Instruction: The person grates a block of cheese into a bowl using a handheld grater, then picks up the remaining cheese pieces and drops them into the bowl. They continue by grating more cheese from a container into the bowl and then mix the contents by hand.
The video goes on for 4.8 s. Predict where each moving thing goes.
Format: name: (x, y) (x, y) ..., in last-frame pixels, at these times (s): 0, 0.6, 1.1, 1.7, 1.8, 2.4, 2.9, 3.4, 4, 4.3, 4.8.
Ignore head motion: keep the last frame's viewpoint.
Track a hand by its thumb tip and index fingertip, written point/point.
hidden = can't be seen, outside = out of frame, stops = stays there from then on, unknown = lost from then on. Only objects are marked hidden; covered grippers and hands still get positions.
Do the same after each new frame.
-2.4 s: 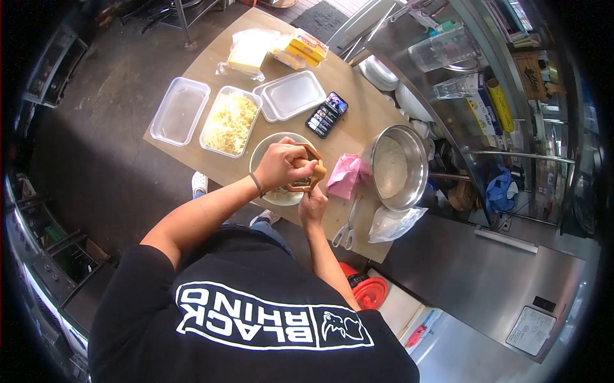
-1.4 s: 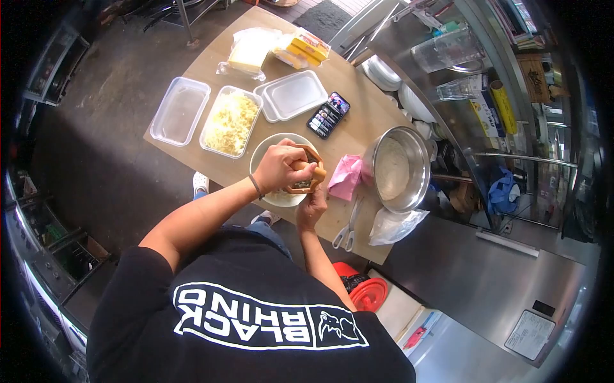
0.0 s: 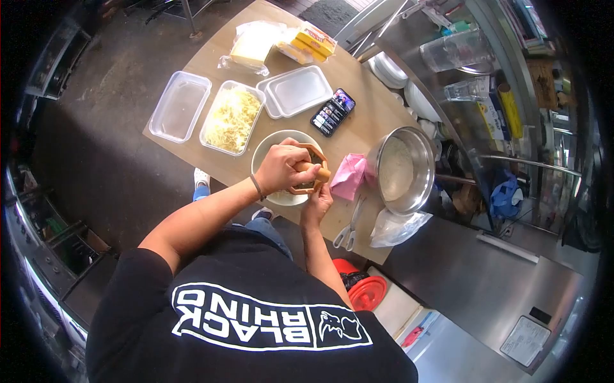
right hand: (319, 180)/(317, 171) (327, 182)/(325, 173) (316, 181)/(316, 172) (325, 181)/(322, 173) (323, 183)/(322, 174) (310, 178)/(308, 172) (323, 183)/(319, 174) (327, 202)/(321, 181) (319, 187)/(309, 177) (308, 184)/(310, 173) (323, 192)/(329, 176)

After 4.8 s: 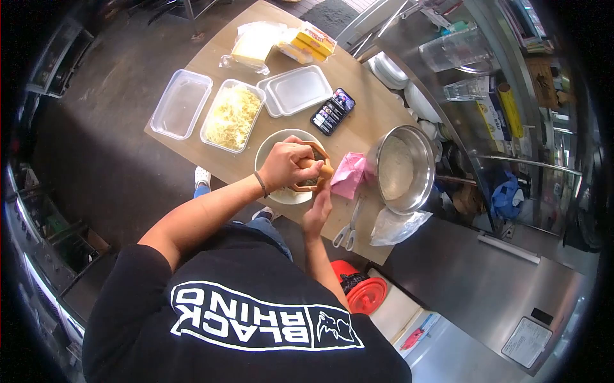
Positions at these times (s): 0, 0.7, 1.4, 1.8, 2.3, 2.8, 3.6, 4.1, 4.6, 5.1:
right hand: (322, 189)/(328, 173) (320, 181)/(308, 174) (323, 194)/(324, 171) (320, 184)/(305, 175) (334, 195)/(334, 167) (317, 190)/(312, 174) (326, 190)/(327, 171) (322, 185)/(313, 176) (327, 179)/(329, 173) (326, 188)/(325, 173)

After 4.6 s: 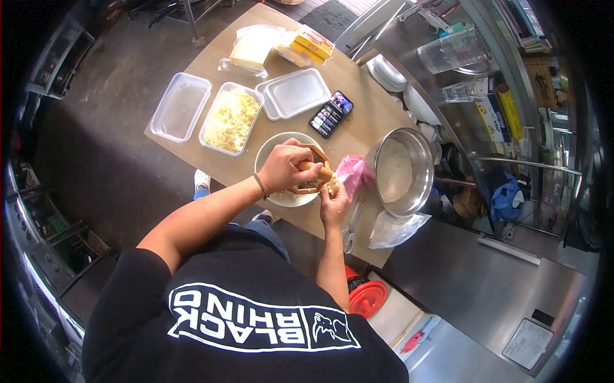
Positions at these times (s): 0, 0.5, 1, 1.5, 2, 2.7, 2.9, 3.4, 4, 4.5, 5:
right hand: (325, 182)/(327, 176) (324, 190)/(323, 176) (324, 185)/(330, 169) (320, 191)/(322, 177) (322, 188)/(324, 181) (328, 194)/(326, 174) (326, 194)/(319, 179) (342, 184)/(319, 169) (333, 187)/(322, 174) (316, 173)/(314, 164) (329, 181)/(333, 170)

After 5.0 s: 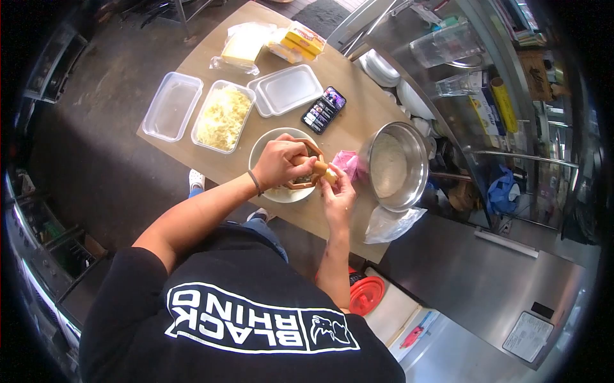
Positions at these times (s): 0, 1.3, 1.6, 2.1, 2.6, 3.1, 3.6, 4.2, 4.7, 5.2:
right hand: (322, 176)/(326, 165) (326, 182)/(315, 169) (320, 183)/(305, 173) (307, 176)/(308, 167) (321, 189)/(322, 174) (316, 191)/(309, 179) (310, 182)/(301, 178) (323, 177)/(326, 171) (323, 191)/(320, 170) (319, 185)/(310, 172)

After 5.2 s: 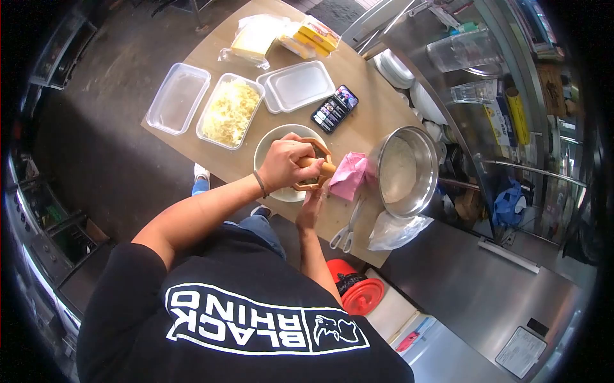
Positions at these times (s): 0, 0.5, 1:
right hand: (326, 188)/(317, 174) (352, 187)/(325, 166) (335, 188)/(329, 168)

